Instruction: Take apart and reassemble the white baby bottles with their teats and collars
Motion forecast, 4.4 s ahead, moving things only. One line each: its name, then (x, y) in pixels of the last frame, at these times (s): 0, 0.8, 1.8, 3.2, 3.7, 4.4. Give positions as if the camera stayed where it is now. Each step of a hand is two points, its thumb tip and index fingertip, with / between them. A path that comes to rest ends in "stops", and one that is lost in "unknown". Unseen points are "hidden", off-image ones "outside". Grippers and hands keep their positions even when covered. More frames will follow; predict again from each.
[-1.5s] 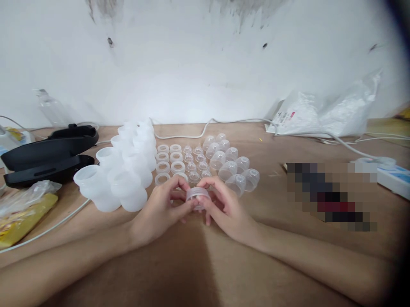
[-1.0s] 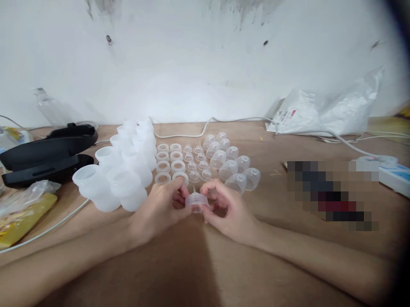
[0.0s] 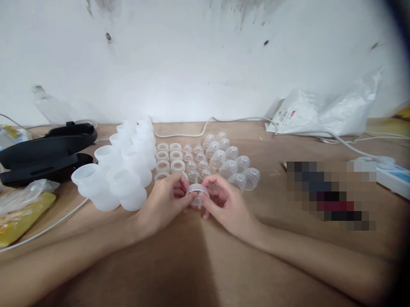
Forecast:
white baby bottle: (129, 190) (129, 190) (183, 219) (170, 200) (173, 204) (172, 209)
translucent collar with teat: (197, 194) (200, 198) (214, 195) (215, 188) (210, 197) (211, 202)
left hand: (197, 194)/(188, 193) (192, 194)/(194, 192) (185, 240)/(189, 195) (162, 202)/(165, 187) (170, 203)/(171, 194) (170, 191)/(175, 206)
right hand: (199, 196)/(202, 191) (206, 194)/(202, 188) (220, 203)/(207, 183) (219, 202)/(214, 176) (212, 212)/(209, 186) (212, 216)/(207, 191)

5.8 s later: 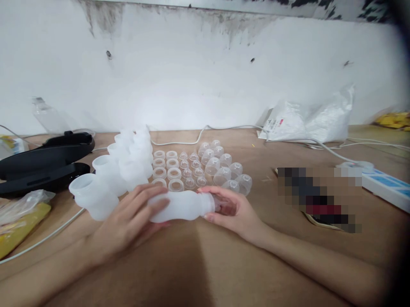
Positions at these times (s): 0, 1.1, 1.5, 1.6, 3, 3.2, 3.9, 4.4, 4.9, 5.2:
white baby bottle: (176, 206) (176, 212) (176, 207) (176, 208) (157, 200) (151, 199) (158, 207) (159, 214) (160, 218) (162, 218)
translucent collar with teat: (209, 205) (210, 209) (210, 205) (210, 205) (184, 178) (174, 177) (186, 193) (190, 203) (191, 206) (193, 207)
clear dome cap: (231, 187) (231, 187) (231, 187) (231, 187) (233, 178) (209, 182) (207, 189) (203, 200) (204, 203) (205, 204)
left hand: (157, 219)/(170, 203) (158, 222)/(173, 208) (166, 223)/(174, 193) (162, 221)/(175, 196) (144, 193)/(157, 189) (138, 192)/(150, 188) (150, 198)/(155, 195) (153, 205)/(158, 203) stops
right hand: (205, 220)/(198, 194) (204, 224)/(198, 196) (206, 220)/(200, 193) (206, 216)/(199, 193) (237, 181)/(232, 165) (225, 180)/(215, 169) (216, 193)/(213, 180) (203, 209)/(197, 186) (201, 214)/(194, 190) (203, 217)/(196, 192)

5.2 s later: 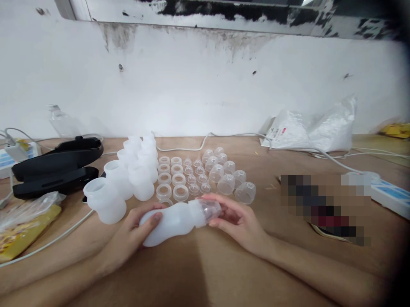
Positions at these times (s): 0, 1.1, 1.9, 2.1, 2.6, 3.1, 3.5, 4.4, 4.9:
white baby bottle: (168, 223) (183, 209) (241, 148) stops
translucent collar with teat: (198, 213) (219, 194) (246, 137) stops
clear dome cap: (210, 211) (235, 188) (250, 130) (250, 130) stops
translucent collar ring: (165, 208) (165, 208) (165, 208) (165, 208) (165, 208) (165, 208) (165, 208) (182, 207) (181, 202)
clear silicone teat: (214, 199) (214, 199) (214, 199) (214, 199) (214, 199) (214, 199) (214, 199) (197, 191) (198, 192)
left hand: (160, 209)/(163, 208) (162, 217)/(171, 206) (177, 236)/(179, 236) (178, 238)/(178, 239) (179, 281)/(196, 231) (178, 274)/(196, 228) (167, 238)/(177, 226) (185, 216)/(186, 197) (186, 211)/(177, 200)
right hand: (208, 223)/(201, 199) (232, 194)/(229, 172) (245, 134)/(250, 124) (242, 137)/(253, 121) (202, 271)/(185, 223) (200, 268)/(185, 223) (215, 214)/(206, 196) (203, 196)/(196, 188) (203, 196)/(200, 184)

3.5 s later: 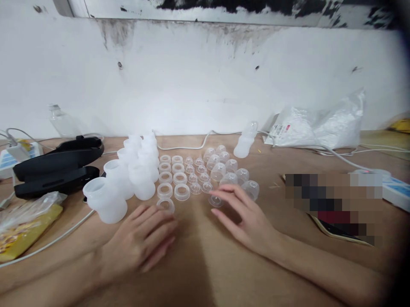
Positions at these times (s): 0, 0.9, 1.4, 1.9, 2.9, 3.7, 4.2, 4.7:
translucent collar ring: (165, 206) (185, 207) (183, 202) (188, 203) (193, 215) (191, 209) (194, 206) (194, 216)
clear silicone teat: (216, 199) (199, 191) (200, 191) (190, 201) (193, 212) (191, 212) (194, 208) (194, 214)
left hand: (169, 238)/(179, 226) (188, 216)/(188, 197) (188, 210)/(179, 199) (194, 213)/(185, 198) (197, 208)/(189, 210) (191, 213)/(183, 208) (192, 206)/(190, 206) (193, 209)/(190, 216)
right hand: (218, 213)/(209, 195) (206, 195)/(198, 187) (206, 195)/(202, 183) (205, 214)/(185, 203) (196, 207)/(197, 211) (196, 211)/(196, 205) (198, 204)/(196, 201) (197, 209)/(195, 210)

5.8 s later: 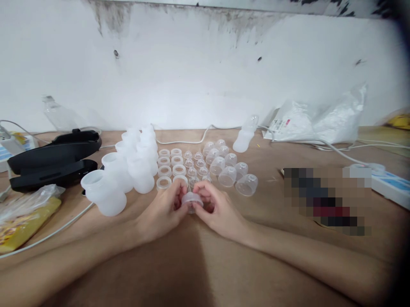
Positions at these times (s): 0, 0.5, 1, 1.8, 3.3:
white baby bottle: (104, 193) (104, 193) (104, 193) (134, 200) (178, 207)
translucent collar ring: (192, 201) (192, 206) (196, 204) (210, 191) (206, 197)
clear silicone teat: (192, 203) (192, 203) (196, 195) (217, 186) (217, 195)
left hand: (190, 202)/(187, 199) (187, 205)/(184, 209) (189, 211)/(196, 196) (134, 211)/(134, 188) (178, 195)/(184, 199)
right hand: (194, 203)/(194, 196) (195, 204)/(195, 204) (193, 207)/(190, 181) (214, 196)/(209, 179) (209, 211)/(202, 186)

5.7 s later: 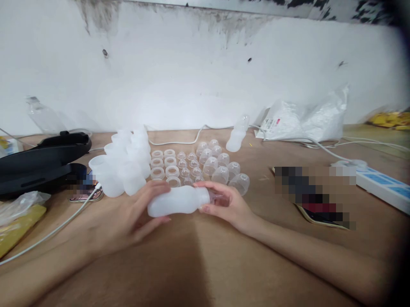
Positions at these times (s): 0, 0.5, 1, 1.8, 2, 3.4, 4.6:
white baby bottle: hidden (174, 201) (175, 205) (159, 195) (157, 193) hidden (250, 148)
translucent collar ring: (203, 199) (203, 199) (203, 202) (186, 181) (182, 176) hidden (258, 132)
clear silicone teat: (215, 198) (215, 199) (214, 201) (198, 175) (192, 170) hidden (263, 125)
clear dome cap: (239, 184) (239, 184) (239, 184) (245, 165) (204, 177) (205, 190) (265, 124)
right hand: (199, 210)/(193, 187) (200, 209)/(193, 187) (198, 205)/(189, 192) (249, 164)/(243, 155) (218, 167)/(208, 168) (201, 201)/(195, 181) (252, 131)/(262, 122)

